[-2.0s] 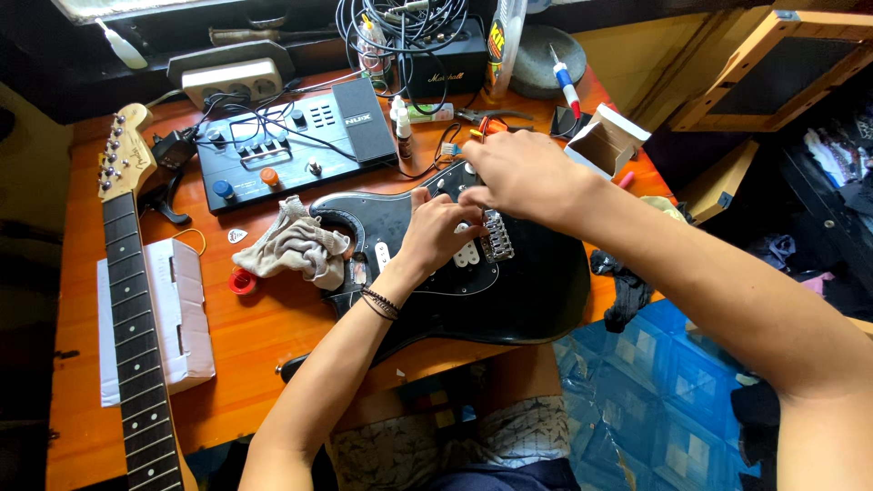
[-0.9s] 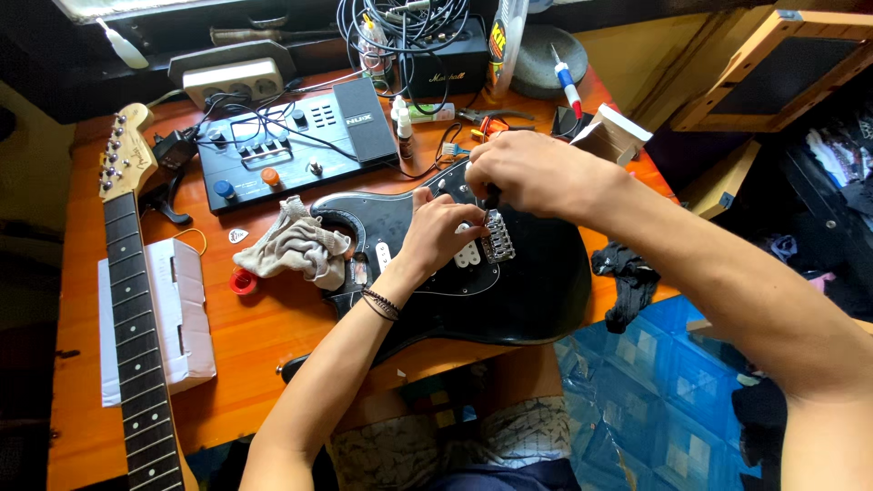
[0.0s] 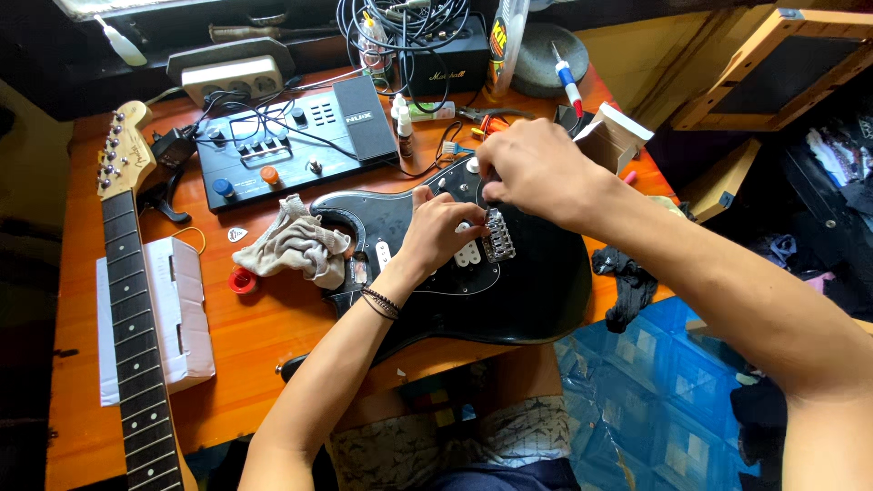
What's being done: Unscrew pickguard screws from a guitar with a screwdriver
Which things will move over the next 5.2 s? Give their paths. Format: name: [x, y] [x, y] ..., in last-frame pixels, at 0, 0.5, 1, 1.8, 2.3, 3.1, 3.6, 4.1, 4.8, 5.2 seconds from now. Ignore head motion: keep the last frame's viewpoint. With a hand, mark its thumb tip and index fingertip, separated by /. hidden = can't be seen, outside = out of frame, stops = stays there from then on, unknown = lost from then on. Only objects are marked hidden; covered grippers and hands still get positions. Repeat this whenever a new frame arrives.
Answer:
right hand: [484, 188]/[493, 180] [467, 198]/[493, 173] [480, 205]/[475, 193] [487, 201]/[476, 195] [491, 201]/[485, 198] [493, 199]/[493, 190] [475, 194]/[497, 179] [465, 178]/[493, 176] [477, 176]/[491, 180] [490, 188]/[485, 182]

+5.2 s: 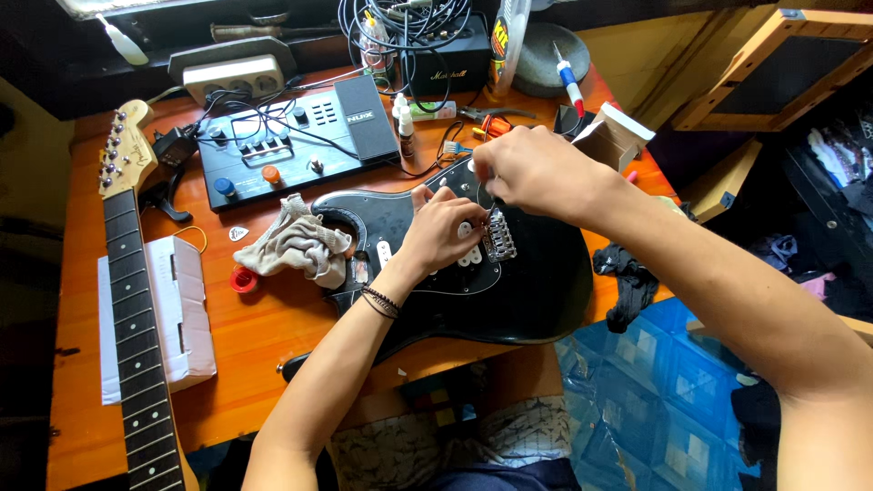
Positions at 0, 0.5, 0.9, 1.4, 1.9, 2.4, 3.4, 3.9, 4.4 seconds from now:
black-handled screwdriver: [488, 195] [492, 191] [488, 200] [488, 187] [488, 175] [564, 119] [561, 235] stops
small pickguard screw: hidden hidden hidden hidden [484, 222] [468, 178] hidden hidden hidden
left hand: [485, 235]/[482, 227] [486, 234]/[482, 225] [487, 234]/[481, 223] [490, 236]/[482, 225] [488, 229]/[482, 219] [465, 196]/[474, 181] [438, 130]/[430, 126] [430, 131]/[430, 149] [440, 148]/[438, 159]
right hand: [491, 187]/[486, 181] [486, 193]/[495, 182] [475, 177]/[495, 175] [487, 191]/[479, 177] [494, 188]/[476, 175] [557, 127]/[562, 83] [582, 245]/[596, 243] stops

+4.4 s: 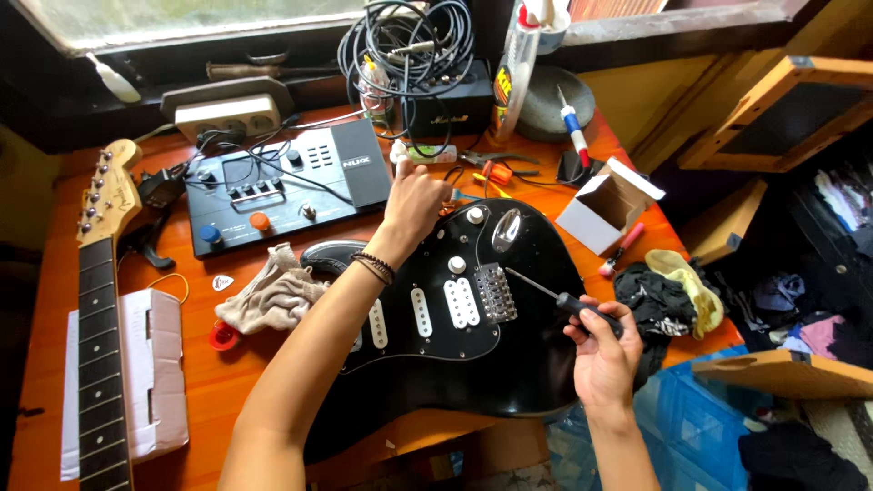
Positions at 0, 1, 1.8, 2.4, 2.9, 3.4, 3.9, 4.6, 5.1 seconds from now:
black-handled screwdriver: [565, 301] [565, 290] [521, 257] [525, 247] [518, 257] [503, 257] [499, 263] stops
left hand: [442, 195]/[438, 206] [480, 260]/[482, 262] [488, 286]/[496, 279] [486, 283]/[499, 277] [494, 289]/[501, 282] [498, 290]/[487, 281] [501, 290]/[487, 279] [502, 292]/[485, 288] [503, 292]/[482, 286]
right hand: [587, 314]/[603, 312] [567, 278]/[589, 264] [505, 258]/[512, 234] [510, 249]/[520, 226] [499, 258]/[504, 240] [495, 261]/[509, 251] [461, 246]/[521, 253] [497, 295]/[498, 268] [505, 267]/[502, 255]

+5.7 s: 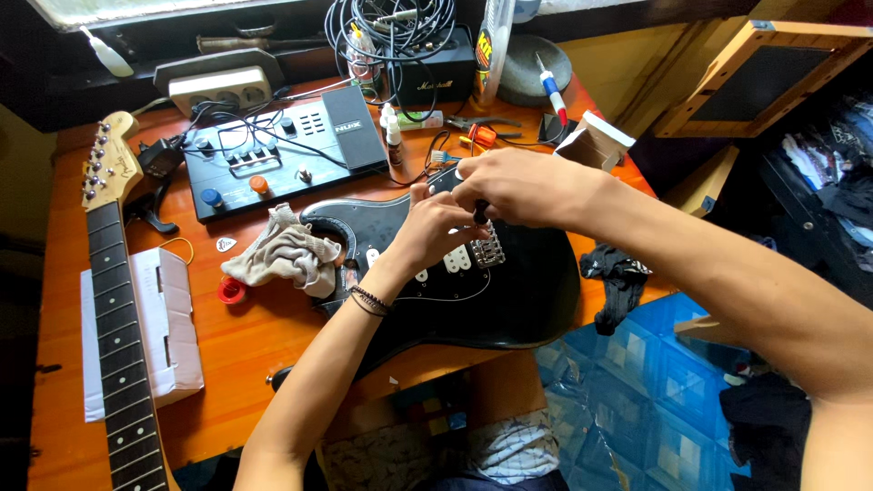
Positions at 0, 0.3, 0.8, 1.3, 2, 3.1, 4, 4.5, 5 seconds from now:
right hand: [487, 217]/[479, 213] [461, 196]/[506, 186] [460, 203]/[499, 189] [470, 225]/[482, 203] [468, 204]/[479, 195] [469, 209]/[483, 193] [457, 199]/[490, 189] [464, 204]/[487, 197] [472, 213]/[478, 194]

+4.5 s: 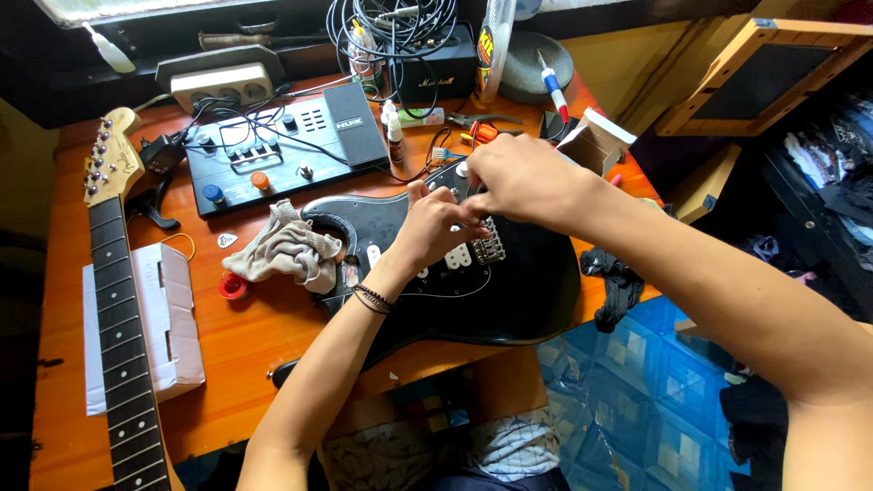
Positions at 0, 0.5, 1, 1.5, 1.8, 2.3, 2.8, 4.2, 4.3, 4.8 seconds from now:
right hand: [464, 200]/[487, 193] [472, 210]/[479, 191] [470, 205]/[472, 188] [478, 208]/[472, 196] [470, 188]/[486, 182] [464, 183]/[491, 181] [467, 187]/[497, 187] [475, 194]/[488, 190] [480, 200]/[476, 188] [479, 210]/[474, 191]

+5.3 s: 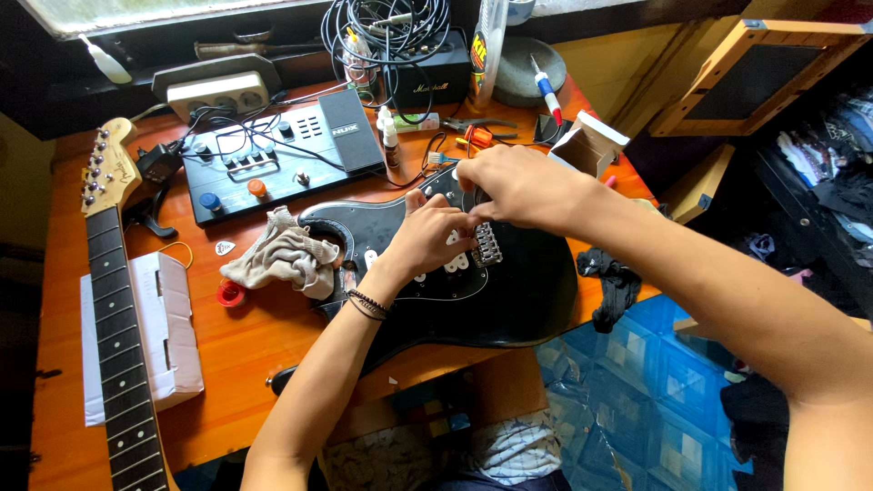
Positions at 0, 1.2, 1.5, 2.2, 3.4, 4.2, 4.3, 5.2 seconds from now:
black-handled screwdriver: [479, 199] [480, 201] [478, 206] [474, 210] [476, 211] [478, 209] [478, 202] [553, 156]
small pickguard screw: hidden hidden hidden hidden hidden hidden [478, 234] [419, 172]
left hand: [477, 247]/[467, 239] [480, 247]/[465, 236] [479, 247]/[469, 241] [479, 245]/[466, 237] [476, 247]/[468, 240] [483, 242]/[464, 234] [483, 241]/[465, 234] [417, 173]/[417, 171]
right hand: [469, 218]/[474, 192] [476, 211]/[469, 194] [478, 204]/[471, 196] [470, 202]/[476, 195] [466, 204]/[471, 192] [457, 194]/[474, 181] [462, 198]/[468, 187] [561, 130]/[555, 131]

